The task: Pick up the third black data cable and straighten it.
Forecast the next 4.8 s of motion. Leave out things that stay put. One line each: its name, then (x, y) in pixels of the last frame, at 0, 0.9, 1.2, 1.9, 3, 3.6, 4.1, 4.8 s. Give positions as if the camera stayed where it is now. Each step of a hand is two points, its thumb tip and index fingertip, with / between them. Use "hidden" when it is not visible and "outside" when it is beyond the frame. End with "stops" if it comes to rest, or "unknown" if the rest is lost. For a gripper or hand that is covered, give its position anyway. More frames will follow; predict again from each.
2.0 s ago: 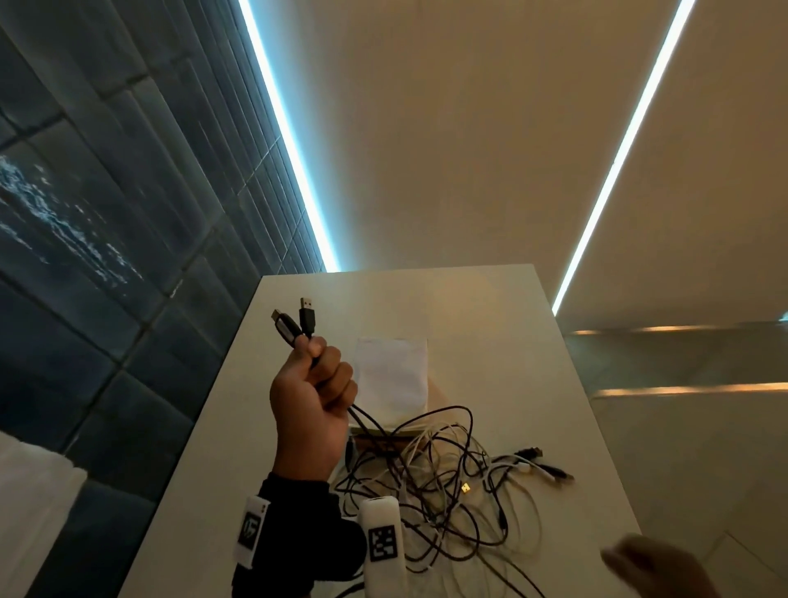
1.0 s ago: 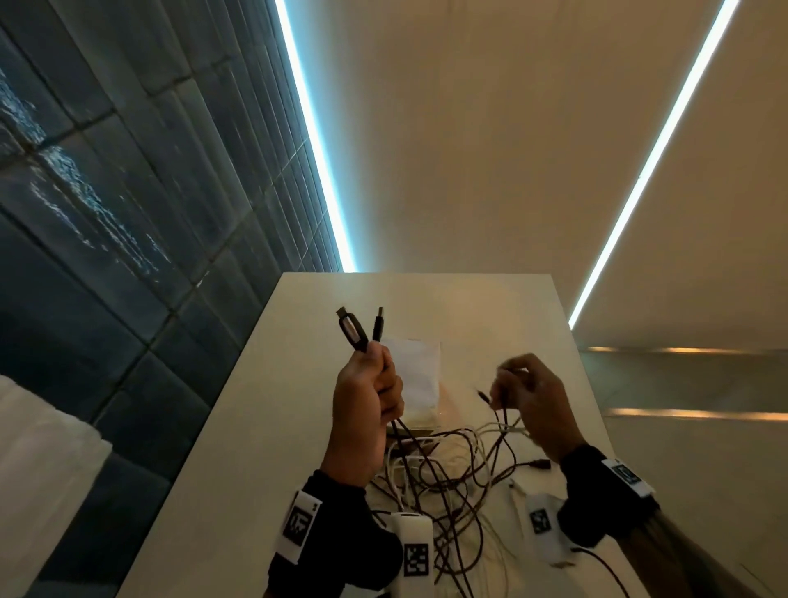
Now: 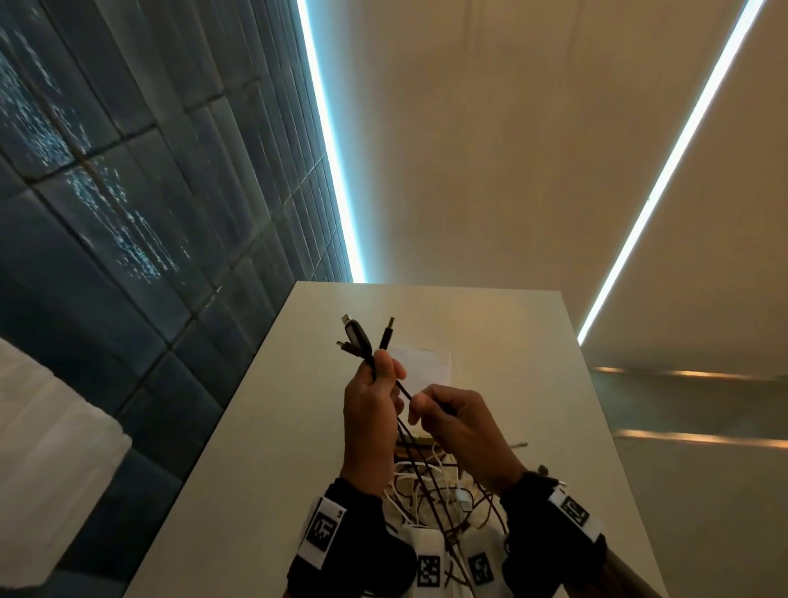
bunch of data cables: (401, 432) (348, 443) (357, 459) (350, 439) (363, 440) (347, 445) (336, 450) (363, 452)
black data cable: (411, 399) (394, 441) (400, 379) (403, 448) (381, 423) (391, 447) (384, 457) (374, 428)
left hand: (377, 352)/(403, 378) (312, 354)/(333, 380) (342, 366)/(358, 392) (321, 354)/(338, 385) (332, 358)/(349, 384) (322, 354)/(336, 388) (308, 359)/(325, 390) (333, 364)/(351, 390)
right hand: (417, 393)/(417, 422) (429, 454)/(430, 473) (415, 392)/(415, 407) (429, 465)/(433, 486) (389, 425)/(390, 435) (409, 452)/(409, 478) (416, 471)/(413, 495) (383, 433)/(384, 444)

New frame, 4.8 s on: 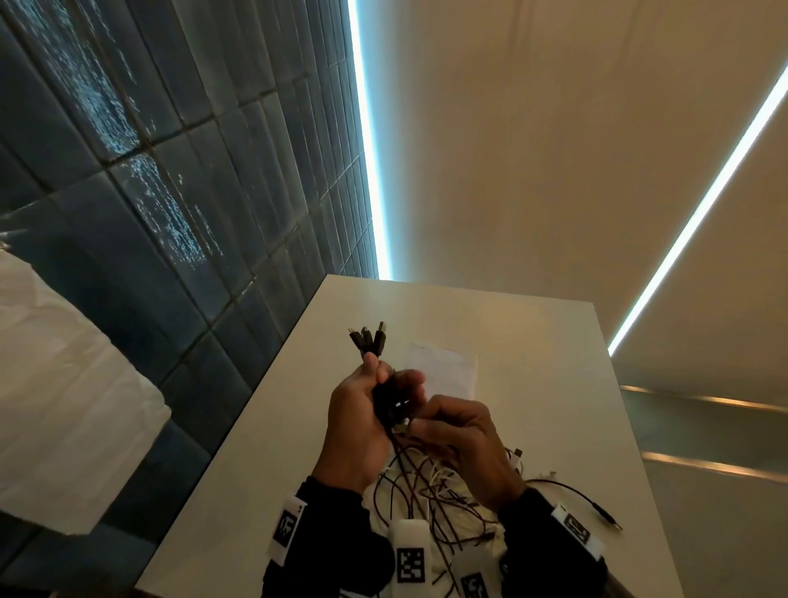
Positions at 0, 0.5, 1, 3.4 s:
bunch of data cables: (394, 441) (372, 438) (363, 444) hidden
black data cable: (406, 419) (415, 442) (412, 421) hidden
left hand: (370, 354)/(387, 380) (344, 353)/(355, 382) (347, 351)/(361, 381) unknown
right hand: (414, 425)/(416, 435) (430, 451)/(433, 475) (440, 433)/(438, 452) unknown

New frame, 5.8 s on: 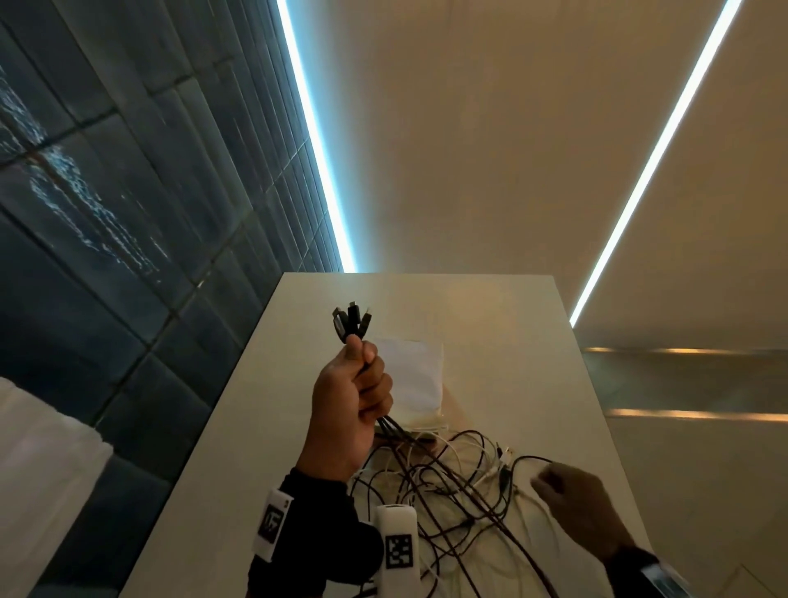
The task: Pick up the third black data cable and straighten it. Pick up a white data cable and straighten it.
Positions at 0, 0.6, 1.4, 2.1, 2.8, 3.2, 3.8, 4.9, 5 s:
bunch of data cables: (385, 425) (391, 439) (391, 455) (375, 458) (340, 459) (358, 443) (348, 451) (343, 448) (343, 446)
white data cable: (483, 459) (482, 467) (403, 407) (393, 443) (391, 415) (361, 404) (380, 441) (358, 430) (367, 437)
left hand: (354, 337)/(369, 361) (361, 348)/(376, 372) (379, 366)/(397, 377) (341, 362)/(366, 392) (311, 367)/(320, 390) (321, 357)/(333, 385) (316, 364)/(325, 391) (302, 362)/(314, 388) (307, 361)/(317, 389)
right hand: (535, 484)/(545, 499) (496, 447)/(510, 448) (420, 419)/(421, 422) (404, 440)/(409, 466) (414, 416)/(412, 435) (375, 416)/(381, 440) (397, 448)/(403, 468) (371, 435)/(376, 457) (375, 444)/(383, 468)

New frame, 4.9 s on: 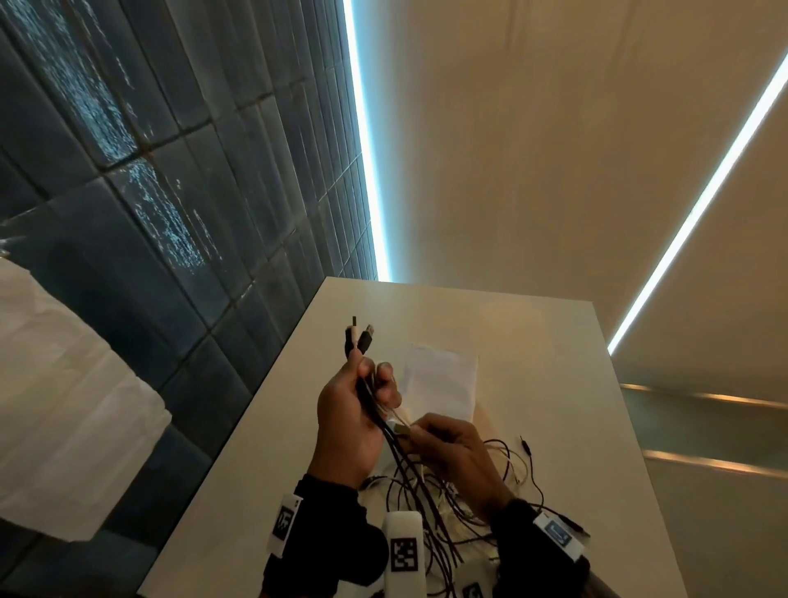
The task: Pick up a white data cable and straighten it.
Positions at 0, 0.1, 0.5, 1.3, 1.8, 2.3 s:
bunch of data cables: (388, 434) (389, 432) (381, 436) (373, 456) (374, 438) (367, 440)
white data cable: (401, 420) (409, 428) (412, 444) (393, 398) (407, 439) (408, 451)
left hand: (356, 351)/(367, 376) (361, 351)/(370, 376) (360, 355)/(370, 382) (357, 374)/(372, 395) (351, 355)/(361, 379) (345, 353)/(358, 380)
right hand: (412, 428)/(414, 450) (414, 438)/(419, 462) (422, 458)/(426, 477) (405, 407)/(406, 417) (418, 445)/(420, 470) (433, 473)/(432, 494)

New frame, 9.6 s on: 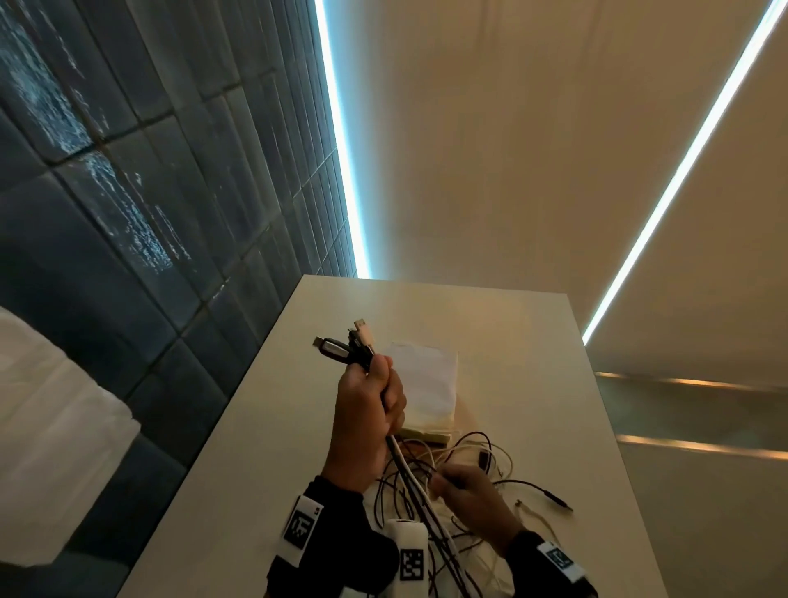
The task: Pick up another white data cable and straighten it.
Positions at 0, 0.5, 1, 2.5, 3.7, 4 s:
bunch of data cables: (394, 446) (383, 450) (387, 457) (368, 451) (369, 447) (357, 449)
thin black data cable: (421, 459) (411, 384) (408, 446) (395, 445) (375, 421) (394, 435)
left hand: (382, 355)/(390, 374) (375, 374)/(394, 384) (370, 366)/(370, 385) (346, 368)/(350, 386) (332, 363)/(346, 374) (333, 364)/(338, 384)
right hand: (432, 477)/(434, 500) (426, 391)/(424, 407) (418, 455)/(419, 478) (407, 458)/(406, 467) (372, 423)/(376, 434) (411, 449)/(410, 465)

